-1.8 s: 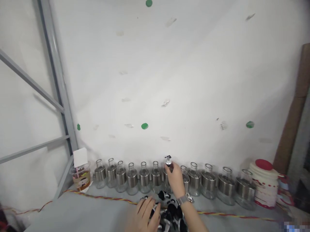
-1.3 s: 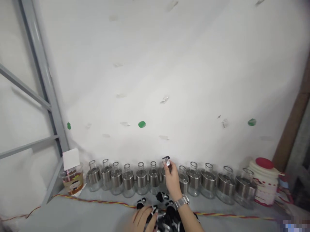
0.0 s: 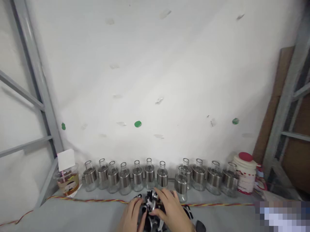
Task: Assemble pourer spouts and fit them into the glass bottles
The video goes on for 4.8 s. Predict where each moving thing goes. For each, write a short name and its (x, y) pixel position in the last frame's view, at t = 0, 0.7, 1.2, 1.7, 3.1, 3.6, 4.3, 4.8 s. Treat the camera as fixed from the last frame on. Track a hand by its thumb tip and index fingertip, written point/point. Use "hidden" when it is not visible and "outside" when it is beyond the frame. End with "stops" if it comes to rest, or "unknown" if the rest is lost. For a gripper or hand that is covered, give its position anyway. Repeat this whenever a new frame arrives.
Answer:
black and silver pourer spout: hidden hidden hidden hidden outside (180, 229) (190, 220) (178, 228)
black and silver pourer spout: hidden hidden hidden (167, 199) (178, 200) stops
black and silver pourer spout: hidden hidden hidden hidden (156, 214) (156, 214) (161, 217) (154, 220)
black and silver pourer spout: hidden hidden (126, 221) (106, 220) hidden hidden hidden hidden
left hand: (144, 213)/(143, 200) (150, 224)/(153, 203) (157, 227)/(161, 208) (142, 214)/(143, 192) outside/(163, 231) unknown
right hand: (156, 206)/(154, 190) (180, 205)/(174, 202) (178, 217)/(180, 199) (177, 208)/(168, 194) (174, 217)/(169, 222) unknown

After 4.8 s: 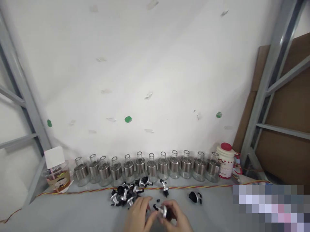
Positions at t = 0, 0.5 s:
black and silver pourer spout: (164, 211) (165, 222)
black and silver pourer spout: (143, 207) (137, 210)
left hand: (154, 210)/(152, 200) (157, 209)/(161, 220)
right hand: (161, 218)/(162, 207) (163, 228)/(167, 221)

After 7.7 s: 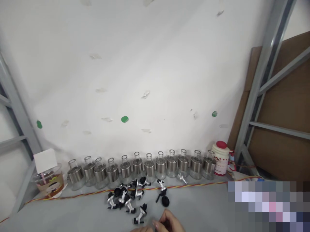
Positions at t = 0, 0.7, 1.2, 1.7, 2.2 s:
black and silver pourer spout: hidden (161, 225) (182, 195) (166, 209) (167, 210)

